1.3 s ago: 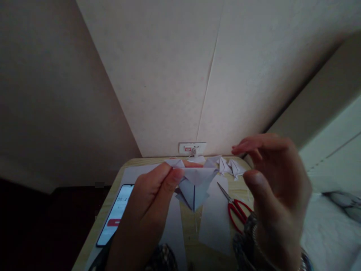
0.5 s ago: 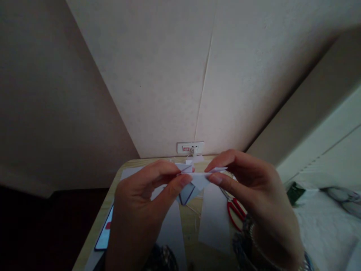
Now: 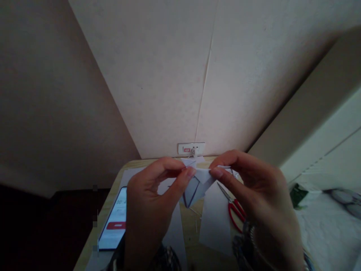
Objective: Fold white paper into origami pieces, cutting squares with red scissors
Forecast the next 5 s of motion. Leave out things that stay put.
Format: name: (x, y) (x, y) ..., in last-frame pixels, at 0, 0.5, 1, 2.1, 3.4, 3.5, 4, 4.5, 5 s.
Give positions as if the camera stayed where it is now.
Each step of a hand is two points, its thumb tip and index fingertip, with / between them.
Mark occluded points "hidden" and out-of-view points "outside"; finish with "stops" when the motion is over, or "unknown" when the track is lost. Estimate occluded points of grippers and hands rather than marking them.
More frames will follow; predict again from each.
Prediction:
white origami paper frog: (199, 181) (197, 182) (202, 173) (197, 169) (202, 165) (204, 164) (197, 163) (192, 158) (189, 156)
left hand: (189, 169)/(187, 174) (196, 175)/(193, 184) (209, 182)/(198, 155) (191, 174)/(195, 150) (188, 175)/(202, 159) (187, 175)/(202, 159) (187, 178)/(208, 163) (197, 180)/(158, 127) (196, 183)/(157, 127)
right hand: (209, 167)/(210, 176) (200, 176)/(209, 187) (212, 165)/(212, 171) (209, 170)/(208, 163) (214, 176)/(214, 165) (215, 177)/(214, 168) (205, 172)/(207, 153) (210, 168)/(216, 162) (205, 170)/(210, 167)

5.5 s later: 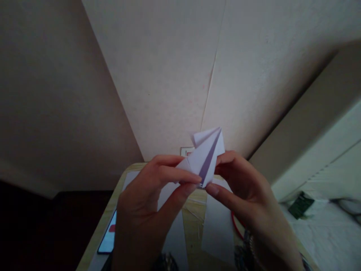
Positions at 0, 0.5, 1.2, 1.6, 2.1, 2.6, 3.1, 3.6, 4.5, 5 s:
white origami paper frog: (204, 158) (215, 176) (215, 174) (209, 174) (214, 176) (212, 172) (207, 168) (210, 165) (189, 169) (194, 180)
left hand: (188, 178)/(200, 183) (196, 181)/(206, 188) (198, 183)/(210, 188) (198, 182)/(205, 185) (206, 187)/(208, 189) (205, 182)/(209, 187) (197, 176)/(191, 153) (201, 176)/(192, 157) (185, 166)/(172, 141) (187, 173)/(180, 157)
right hand: (204, 185)/(212, 170) (225, 181)/(222, 163) (214, 191)/(218, 196) (206, 192)/(211, 197) (211, 193)/(220, 199) (208, 190)/(216, 195) (214, 180)/(213, 182) (211, 178)/(212, 182) (213, 179)/(214, 161) (223, 175)/(218, 163)

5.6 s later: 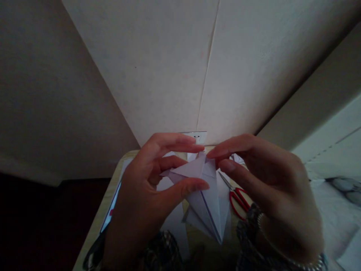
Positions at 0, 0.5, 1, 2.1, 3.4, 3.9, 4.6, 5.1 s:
white origami paper frog: (203, 193) (206, 190) (209, 188) (203, 187) (198, 190) (196, 189) (193, 186) (190, 184)
left hand: (208, 179)/(195, 145) (208, 178)/(201, 151) (218, 183)/(218, 158) (209, 179)/(213, 164) (205, 179)/(210, 164) (205, 179)/(210, 162) (201, 177)/(206, 161) (195, 171)/(202, 159)
right hand: (214, 161)/(209, 163) (213, 169)/(220, 170) (219, 167)/(224, 167) (218, 171)/(223, 176) (220, 173)/(222, 178) (222, 178)/(225, 183) (217, 173)/(222, 183) (205, 180)/(208, 189)

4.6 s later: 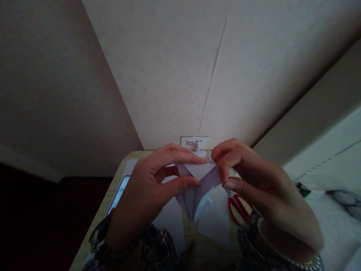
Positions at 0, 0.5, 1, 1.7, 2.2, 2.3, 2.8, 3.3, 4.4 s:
white origami paper frog: (196, 187) (193, 185) (196, 179) (204, 179) (203, 173) (203, 173) (204, 173) (206, 174) (211, 170)
left hand: (204, 178)/(209, 165) (198, 173)/(205, 162) (203, 178)/(210, 165) (207, 177)/(216, 168) (206, 173)/(215, 165) (206, 172)/(215, 165) (205, 172)/(213, 161) (210, 173)/(208, 158) (210, 167)/(211, 157)
right hand: (219, 176)/(223, 185) (207, 181)/(210, 189) (207, 182)/(212, 191) (215, 180)/(218, 190) (216, 172)/(213, 182) (217, 171)/(214, 183) (217, 166)/(215, 177) (223, 170)/(228, 156) (213, 165)/(219, 153)

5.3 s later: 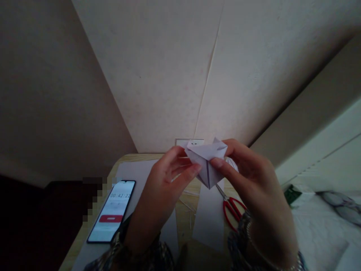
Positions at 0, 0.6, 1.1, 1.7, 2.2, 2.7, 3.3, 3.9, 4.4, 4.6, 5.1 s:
white origami paper frog: (206, 161) (201, 161) (195, 168) (196, 169) (190, 174) (186, 163) (183, 169) (193, 154) (187, 162) (184, 162) (183, 165)
left hand: (203, 163)/(199, 149) (200, 165)/(203, 159) (196, 160)/(199, 158) (198, 165)/(206, 160) (196, 172)/(199, 163) (196, 174)/(187, 148) (190, 174)/(189, 152) (189, 164)/(201, 145) (183, 162)/(190, 164) (189, 163)/(192, 161) (188, 164)/(191, 159)
right hand: (211, 157)/(213, 165) (206, 160)/(207, 168) (204, 167)/(203, 179) (206, 165)/(210, 181) (204, 164)/(213, 153) (203, 161)/(204, 167) (195, 171)/(197, 173) (201, 162)/(204, 167) (190, 171)/(201, 176) (189, 171)/(199, 177) (196, 167)/(198, 169)

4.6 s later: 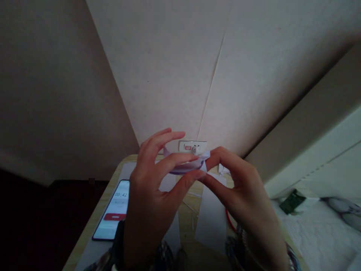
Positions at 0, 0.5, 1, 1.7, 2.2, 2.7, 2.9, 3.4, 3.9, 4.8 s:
white origami paper frog: (190, 163) (188, 166) (193, 144) (206, 149) (208, 147) (209, 149) (208, 149) (210, 141) (211, 141) (201, 152)
left hand: (196, 164)/(198, 162) (193, 165)/(197, 160) (198, 165)/(180, 137) (192, 164)/(199, 159) (198, 164)/(204, 165) (198, 165)/(205, 163) (199, 167)/(205, 163) (205, 171)/(200, 145) (202, 168)/(204, 144) (198, 167)/(191, 171)
right hand: (195, 172)/(205, 178) (201, 167)/(203, 170) (215, 157)/(219, 159) (202, 165)/(204, 166) (210, 163)/(209, 160) (207, 167)/(208, 162) (210, 166)/(225, 152) (215, 159)/(221, 161) (213, 162)/(215, 166) (204, 169)/(215, 152)

